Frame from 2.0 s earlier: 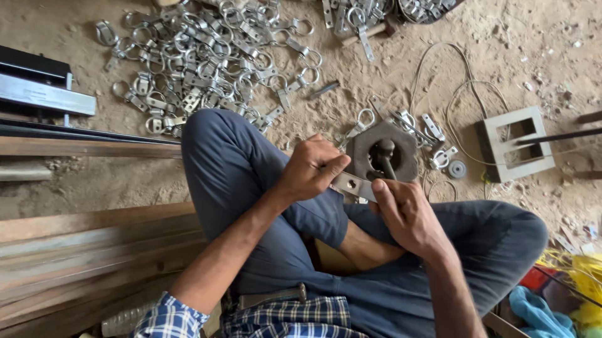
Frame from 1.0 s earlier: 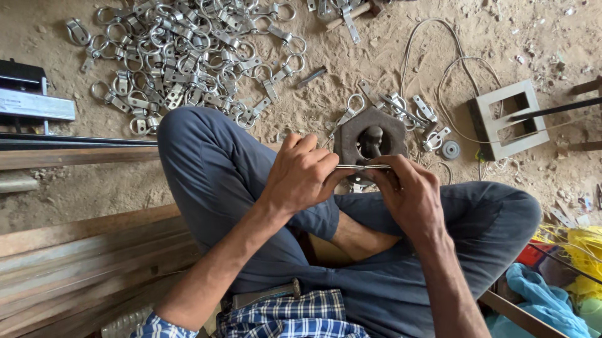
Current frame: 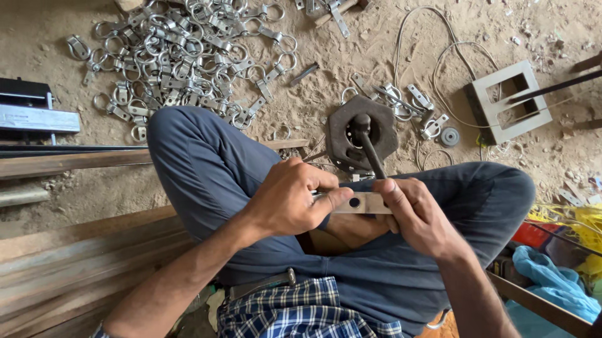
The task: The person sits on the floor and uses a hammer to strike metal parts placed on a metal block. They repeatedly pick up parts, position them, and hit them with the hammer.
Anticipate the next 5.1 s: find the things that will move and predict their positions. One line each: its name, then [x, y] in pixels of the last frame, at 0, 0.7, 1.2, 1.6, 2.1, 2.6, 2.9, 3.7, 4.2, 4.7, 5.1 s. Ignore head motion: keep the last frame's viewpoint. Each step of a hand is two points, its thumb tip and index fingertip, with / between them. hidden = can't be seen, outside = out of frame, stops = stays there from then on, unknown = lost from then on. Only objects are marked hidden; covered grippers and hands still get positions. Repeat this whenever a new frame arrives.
metal bracket with ring: [340, 201] [330, 192] [345, 182] [341, 201] [334, 202] [328, 180] [334, 187] [325, 188] [325, 188] [324, 180] [328, 177]
flat metal strip: [377, 203] [371, 186] [379, 176] [374, 194] [370, 191] [358, 170] [371, 173] [355, 173] [353, 176] [349, 167] [355, 167]
left hand: [348, 196]/[335, 201] [345, 198]/[333, 191] [358, 187]/[339, 189] [357, 197]/[333, 206] [343, 187]/[325, 211] [351, 184]/[332, 182] [352, 190]/[345, 184] [344, 186]/[330, 193] [343, 185]/[320, 200] [341, 178]/[323, 193] [343, 181]/[329, 188]
right hand: [384, 185]/[372, 205] [369, 197]/[361, 187] [368, 186]/[369, 173] [390, 176]/[386, 203] [386, 168]/[369, 196] [366, 156]/[369, 161] [393, 149]/[378, 181] [363, 154]/[371, 182] [363, 154]/[358, 182] [359, 145]/[354, 174] [362, 149]/[368, 178]

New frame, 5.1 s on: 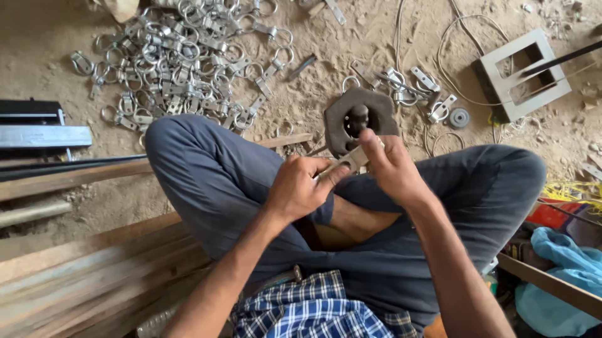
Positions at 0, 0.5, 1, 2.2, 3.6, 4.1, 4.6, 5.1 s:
steel-handled hammer: [360, 123] [360, 123] [360, 123] [360, 123] [376, 144] [379, 136] [383, 135] [519, 31]
metal bracket with ring: [333, 169] [335, 164] [284, 148] [252, 123] [324, 167] [324, 145] [314, 130] [312, 122]
flat metal strip: [360, 156] [392, 168] [510, 209] outside hidden hidden hidden hidden
left hand: [347, 172]/[335, 180] [345, 163]/[333, 185] [286, 133]/[290, 140] [261, 110]/[272, 115] [328, 181]/[327, 164] [326, 137]/[329, 122] [323, 110]/[319, 108] [323, 120]/[315, 99]
right hand: [366, 137]/[375, 166] [406, 146]/[394, 178] [509, 211]/[492, 195] outside [381, 182]/[391, 158] [388, 175]/[395, 148] [404, 169]/[407, 143] [517, 85]/[537, 56]

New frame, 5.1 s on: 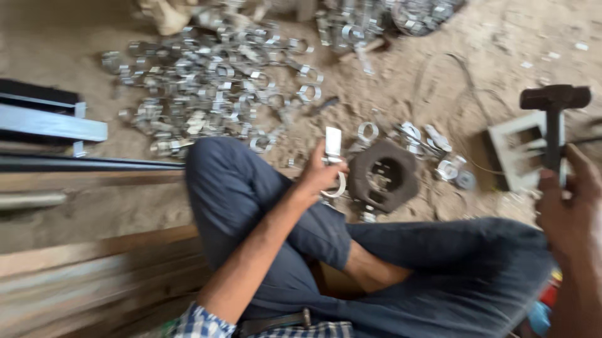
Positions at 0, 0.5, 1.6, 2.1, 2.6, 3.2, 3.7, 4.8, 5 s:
steel-handled hammer: [555, 131] [467, 169] [407, 160] [408, 165] [397, 162] [408, 157] [408, 154] [390, 163] [396, 163]
metal bracket with ring: [333, 163] [348, 170] [343, 179] [347, 181] [345, 173] [351, 174] stops
left hand: [345, 164]/[339, 142] [358, 171]/[352, 152] [359, 177]/[331, 156] [361, 177]/[331, 157] [354, 172]/[348, 166] [353, 174]/[346, 172] [352, 181]/[345, 177] [362, 199]/[346, 155] [357, 188]/[347, 161]
right hand: [539, 172]/[559, 149] [487, 197]/[488, 173] [437, 182]/[436, 163] [432, 188]/[432, 165] [424, 188]/[425, 173] [434, 178]/[437, 180] [435, 177]/[431, 175] [412, 187]/[421, 183] [414, 187]/[423, 184]

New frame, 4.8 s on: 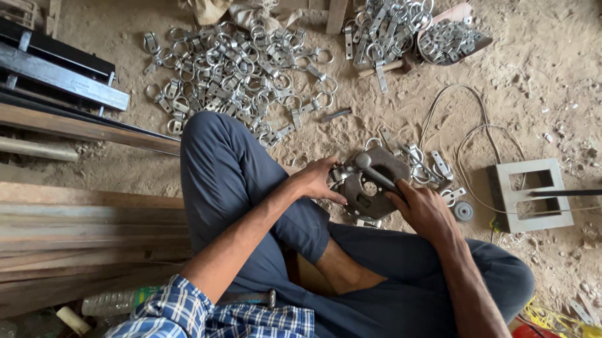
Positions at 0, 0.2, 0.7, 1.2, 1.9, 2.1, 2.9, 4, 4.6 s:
left hand: [344, 202]/[337, 159] [341, 191]/[336, 165] [337, 189]/[344, 167] [336, 189]/[344, 166] [337, 188]/[343, 166] [337, 188]/[344, 166] stops

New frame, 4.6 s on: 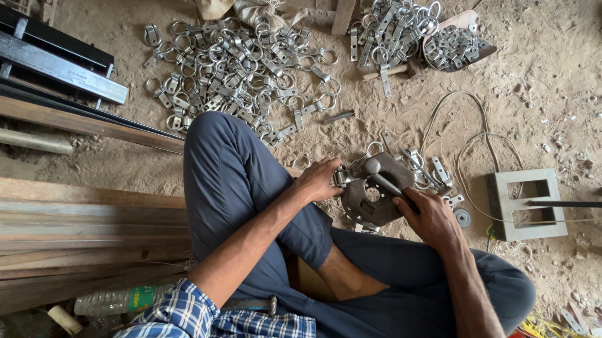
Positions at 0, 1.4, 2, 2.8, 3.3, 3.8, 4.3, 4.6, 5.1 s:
left hand: [341, 193]/[339, 167] [337, 192]/[332, 168] [338, 191]/[333, 158] [332, 191]/[331, 156] [331, 190]/[330, 165] stops
right hand: [395, 200]/[402, 200] [406, 199]/[399, 173] [404, 202]/[397, 177] [398, 199]/[391, 173] [398, 197]/[395, 169] [394, 199]/[389, 171] stops

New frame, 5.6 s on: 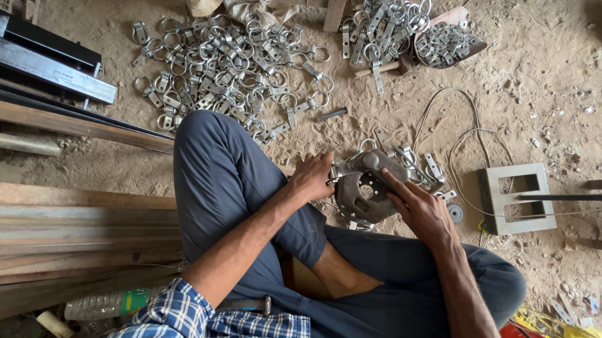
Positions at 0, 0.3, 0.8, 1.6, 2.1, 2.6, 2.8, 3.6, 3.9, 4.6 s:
steel-handled hammer: [385, 176] [385, 176] [386, 175] [386, 173] [393, 174] [411, 166] [378, 174] [386, 168] [379, 177] [429, 171]
left hand: [327, 188]/[326, 162] [327, 188]/[326, 163] [327, 187]/[325, 161] [328, 183]/[328, 154] [331, 186]/[327, 161] [324, 181]/[323, 157] [324, 181]/[319, 158] [326, 177]/[318, 155] [328, 179]/[321, 156] [365, 180]/[349, 144]
right hand: [389, 197]/[386, 169] [389, 197]/[386, 169] [394, 193]/[386, 167] [395, 191]/[385, 167] [400, 191]/[394, 165] [408, 185]/[404, 161] [389, 192]/[381, 169] [389, 190]/[383, 166] [389, 196]/[379, 172] [429, 184]/[432, 162]

